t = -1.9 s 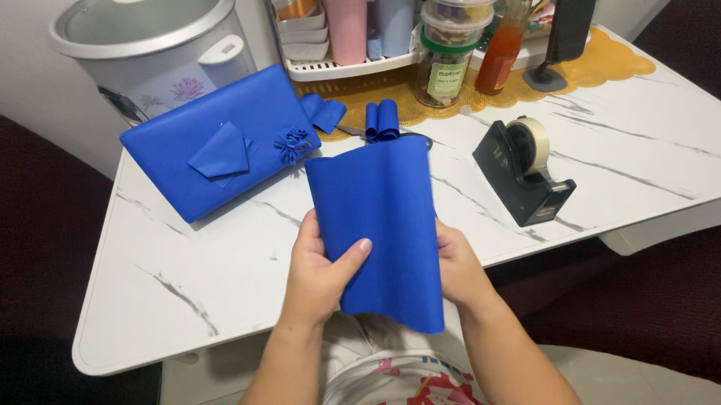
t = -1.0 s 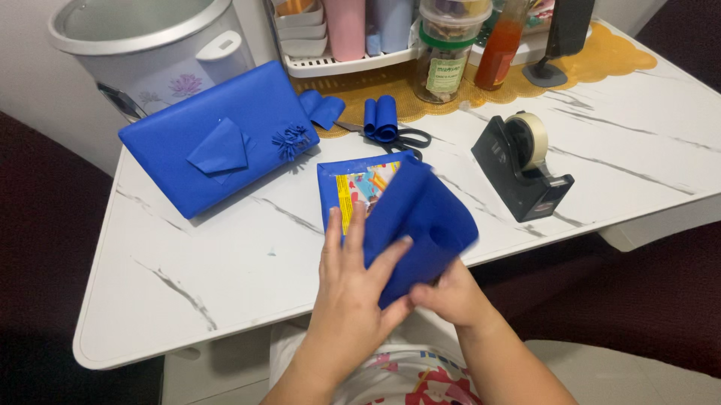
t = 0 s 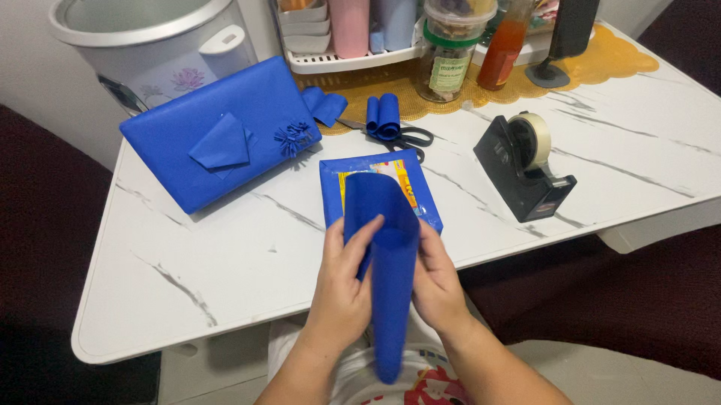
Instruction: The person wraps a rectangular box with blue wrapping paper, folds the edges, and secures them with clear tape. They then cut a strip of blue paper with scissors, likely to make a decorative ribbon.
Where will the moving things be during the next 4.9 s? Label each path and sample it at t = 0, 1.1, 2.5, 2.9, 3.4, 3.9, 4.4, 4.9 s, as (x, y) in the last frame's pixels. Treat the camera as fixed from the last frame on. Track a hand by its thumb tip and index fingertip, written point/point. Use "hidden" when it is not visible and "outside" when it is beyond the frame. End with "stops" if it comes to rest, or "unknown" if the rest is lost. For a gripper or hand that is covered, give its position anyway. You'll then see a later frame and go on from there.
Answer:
blue wrapping paper sheet: (389, 259) (378, 294) (361, 275) (371, 286) (375, 295) (389, 284) (381, 300) (375, 307)
left hand: (380, 263)/(377, 218) (376, 347)/(383, 283) (348, 290)/(334, 271) (355, 314)/(361, 278) (350, 285)/(349, 242) (346, 283)/(359, 260) (379, 308)/(382, 278) (363, 324)/(376, 285)
right hand: (406, 258)/(403, 218) (389, 272)/(410, 223) (397, 268)/(405, 263) (402, 270)/(409, 264) (420, 265)/(428, 260) (435, 256)/(444, 249) (412, 283)/(418, 275) (410, 274)/(412, 271)

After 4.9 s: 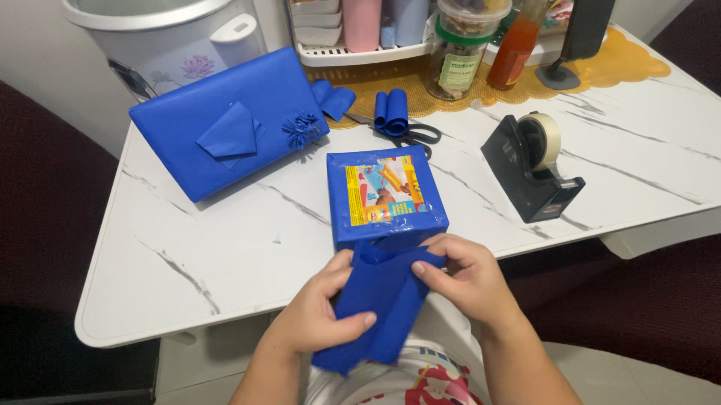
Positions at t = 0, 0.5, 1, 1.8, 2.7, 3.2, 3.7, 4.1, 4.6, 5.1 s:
blue wrapping paper sheet: (381, 301) (379, 284) (386, 276) (379, 301) (384, 317) (392, 329) (378, 298) (384, 301) (389, 328) (383, 329)
left hand: (369, 318)/(382, 280) (361, 294)/(358, 279) (381, 323)/(375, 281) (343, 285)/(351, 272) (370, 343)/(367, 323) (379, 358)/(386, 339) (380, 332)/(371, 298) (374, 346)/(375, 315) (376, 355)/(388, 330) (383, 346)/(360, 324)
right hand: (416, 270)/(418, 267) (428, 267)/(431, 263) (402, 300)/(411, 284) (419, 293)/(419, 285) (418, 308)/(417, 296) (418, 309)/(419, 295) (406, 280)/(405, 276) (417, 288)/(404, 285) (418, 303)/(410, 300) (421, 299)/(418, 292)

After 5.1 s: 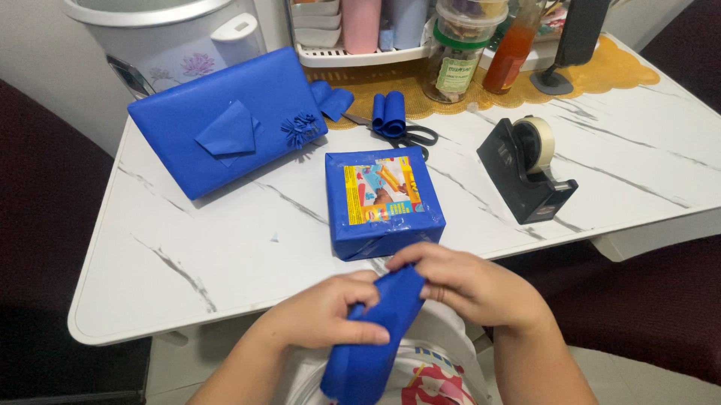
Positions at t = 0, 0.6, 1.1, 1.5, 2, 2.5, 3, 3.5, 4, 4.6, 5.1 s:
blue wrapping paper sheet: (381, 326) (362, 288) (350, 276) (360, 259) (371, 250) (390, 230) (402, 227) (432, 236) (405, 236) (409, 245) (406, 248)
left hand: (381, 344)/(358, 322) (337, 285)/(320, 279) (316, 266)/(298, 260) (323, 248)/(314, 246) (320, 238)/(306, 219) (344, 251)/(332, 246) (351, 277)/(341, 255) (362, 304)/(388, 272) (338, 296)/(347, 246) (369, 276)/(327, 223) (351, 268)/(363, 251)
right hand: (419, 297)/(415, 290) (426, 296)/(418, 277) (415, 299)/(406, 288) (414, 261)/(422, 251) (428, 247)/(420, 221) (438, 231)/(431, 216) (446, 228)/(441, 214) (448, 233)/(445, 225) (447, 239)/(442, 222) stops

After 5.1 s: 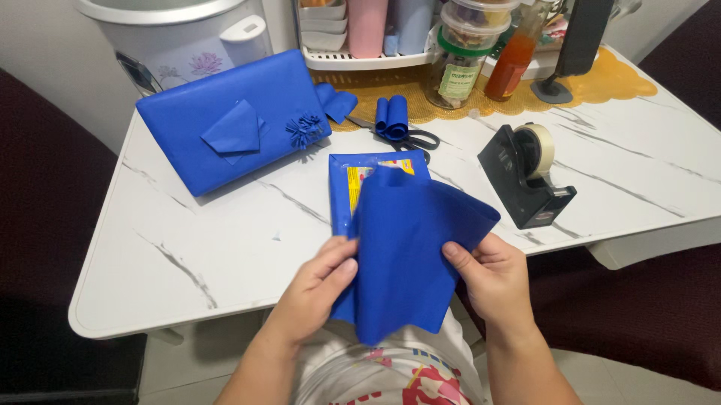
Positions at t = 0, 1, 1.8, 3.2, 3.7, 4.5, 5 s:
blue wrapping paper sheet: (408, 250) (399, 257) (393, 224) (379, 160) (335, 106) (292, 100) (274, 97)
black-handled scissors: (400, 138) (400, 138) (400, 138) (400, 138) (400, 138) (406, 153) (420, 144)
small curled blue paper roll: (391, 117) (391, 117) (391, 117) (391, 117) (391, 117) (391, 117) (408, 112)
left hand: (353, 268)/(365, 252) (362, 288)/(368, 258) (342, 277)/(338, 261) (326, 178)/(324, 173) (303, 142)/(301, 134) (271, 143)/(271, 133) (254, 142)/(254, 135)
right hand: (449, 247)/(443, 227) (450, 251)/(446, 232) (433, 250)/(428, 237) (434, 146)/(429, 159) (391, 141)/(392, 137) (405, 166)/(408, 147) (434, 159)/(429, 133)

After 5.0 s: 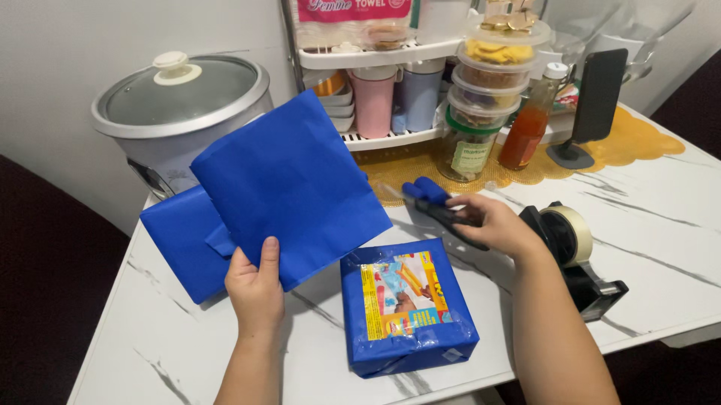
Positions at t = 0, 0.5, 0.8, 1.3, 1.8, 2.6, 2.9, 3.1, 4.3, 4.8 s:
blue wrapping paper sheet: (290, 191) (317, 182) (350, 180) (340, 191) (351, 194) (347, 203) (371, 196) (367, 187) (245, 162) (311, 148)
black-handled scissors: (439, 214) (457, 208) (432, 204) (421, 215) (419, 212) (397, 225) (416, 220) (471, 208) (407, 245) (386, 292)
left hand: (270, 240)/(270, 229) (298, 232)/(299, 224) (324, 223)/(325, 217) (315, 232)/(313, 233) (319, 235)/(311, 219) (318, 250)/(367, 220) (357, 269)/(380, 231) (334, 238)/(328, 223) (207, 223)/(199, 218) (261, 162)/(255, 149)
right hand: (456, 230)/(448, 203) (441, 225)/(456, 186) (434, 237)/(443, 193) (431, 242)/(432, 198) (424, 246)/(429, 199) (401, 276)/(411, 209) (416, 252)/(428, 203) (454, 219)/(477, 180) (426, 281)/(393, 244) (413, 335)/(376, 275)

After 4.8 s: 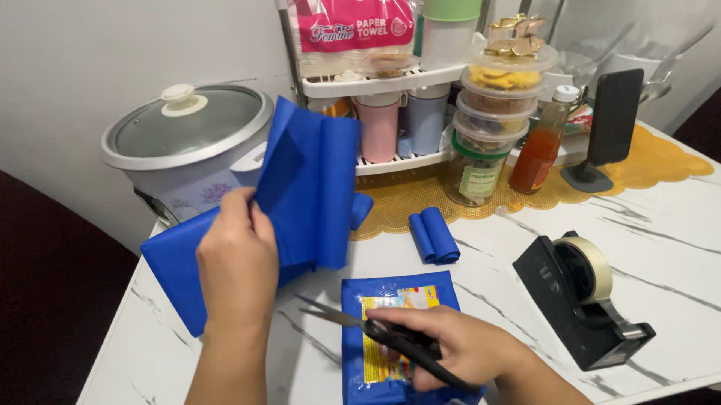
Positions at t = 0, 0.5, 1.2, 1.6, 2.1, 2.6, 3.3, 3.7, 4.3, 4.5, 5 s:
blue wrapping paper sheet: (304, 186) (335, 164) (348, 106) (341, 97) (339, 145) (310, 188) (327, 228) (287, 248) (292, 272) (296, 274) (299, 278)
black-handled scissors: (383, 332) (419, 253) (415, 252) (418, 257) (428, 251) (433, 239) (441, 275) (437, 271) (431, 302) (429, 305) (428, 310)
left hand: (253, 201)/(248, 188) (242, 205)/(232, 193) (236, 165)/(222, 158) (239, 170)/(222, 158) (258, 184)/(248, 170) (232, 244)/(211, 227) (300, 194)/(305, 167) (251, 223)/(252, 159) (253, 248)/(250, 170) (255, 248)/(254, 168) (258, 250)/(257, 168)
right hand: (409, 381)/(372, 313) (433, 276)/(401, 254) (437, 279)/(399, 259) (442, 281)/(401, 259) (464, 261)/(402, 256) (466, 254)/(415, 245) (479, 303)/(417, 294) (451, 319)/(425, 250) (479, 363)/(419, 286) (476, 368)/(416, 288) (482, 367)/(416, 291)

